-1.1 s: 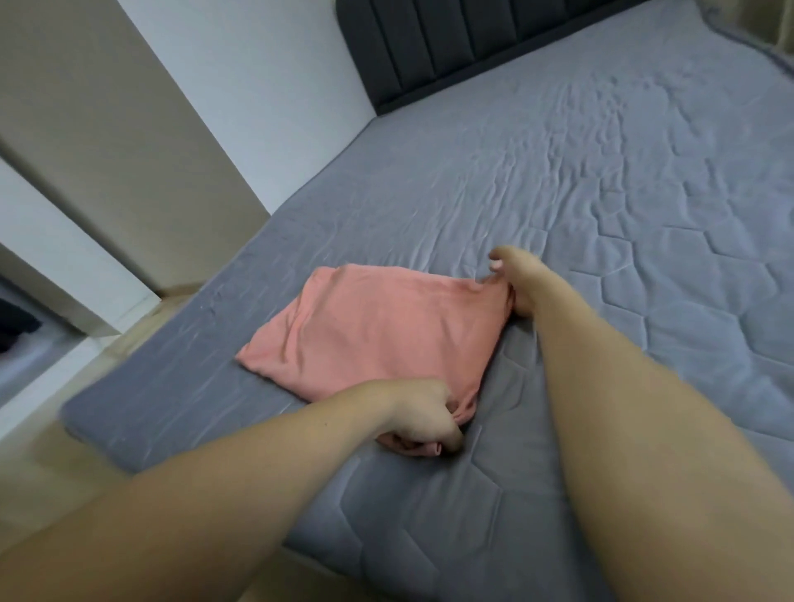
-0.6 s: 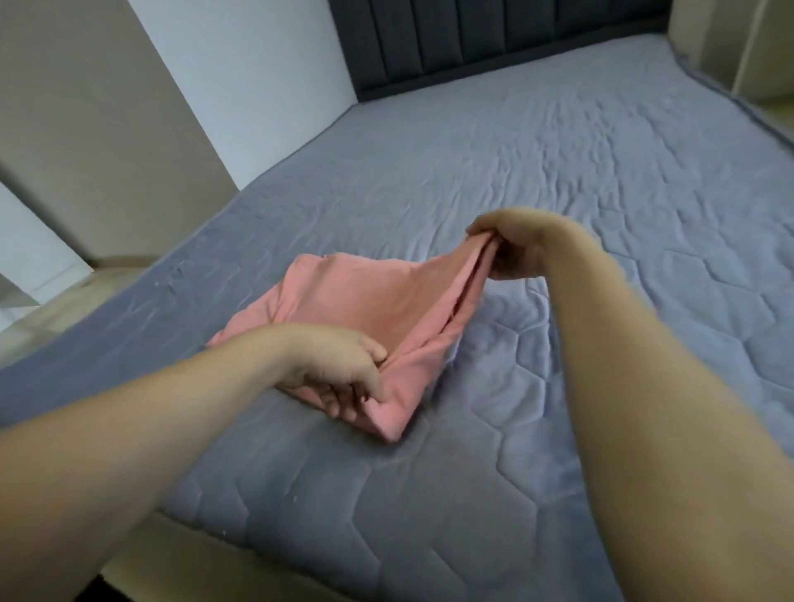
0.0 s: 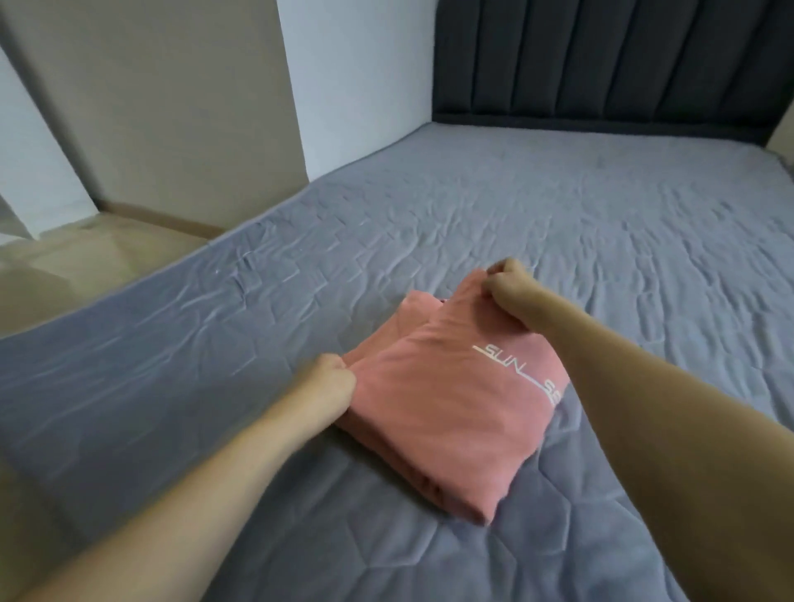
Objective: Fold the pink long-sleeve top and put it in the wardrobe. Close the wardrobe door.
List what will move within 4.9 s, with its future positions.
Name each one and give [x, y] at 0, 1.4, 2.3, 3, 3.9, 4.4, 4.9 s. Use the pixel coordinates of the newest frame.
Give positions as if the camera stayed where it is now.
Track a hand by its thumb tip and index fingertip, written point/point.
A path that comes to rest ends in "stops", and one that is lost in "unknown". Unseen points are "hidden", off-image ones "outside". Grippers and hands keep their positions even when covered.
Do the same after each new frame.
pink long-sleeve top: [453, 397] [444, 421] [434, 382] hidden hidden outside outside
left hand: [343, 380]/[343, 390] [422, 341]/[382, 322] [363, 299]/[361, 334] unknown
right hand: [479, 282]/[480, 285] [429, 300]/[450, 317] [429, 242]/[428, 242] unknown

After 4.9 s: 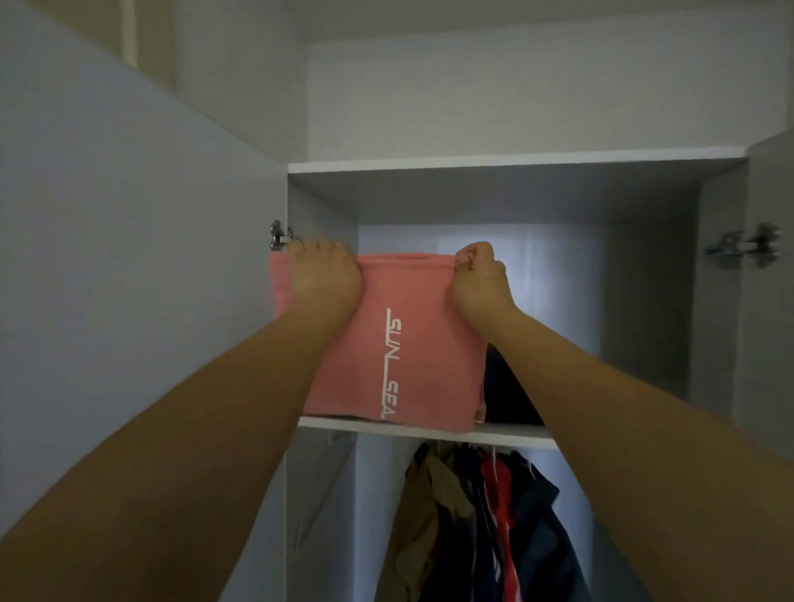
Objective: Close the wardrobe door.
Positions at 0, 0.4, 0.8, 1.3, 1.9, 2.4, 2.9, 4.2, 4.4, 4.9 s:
pink long-sleeve top: [395, 345] [385, 364] [384, 396] [350, 382] [350, 382] [350, 382] hidden hidden hidden hidden
white left-hinged wardrobe door: [136, 335] [136, 335] [136, 335] [136, 335] [182, 447] [253, 430] [392, 423] [509, 453] stops
white right-hinged wardrobe door: [769, 335] hidden hidden hidden hidden hidden hidden outside outside outside
left hand: [335, 259]/[329, 253] [355, 317]/[350, 314] [363, 372]/[350, 370] [315, 335]/[305, 319] outside [227, 494]/[185, 520] [501, 396]/[416, 362] outside outside outside
right hand: [471, 257]/[460, 254] [422, 321]/[429, 318] [421, 366]/[424, 362] [385, 303]/[394, 285] [47, 322]/outside [182, 363]/[201, 336] [494, 344]/[474, 300] outside outside outside

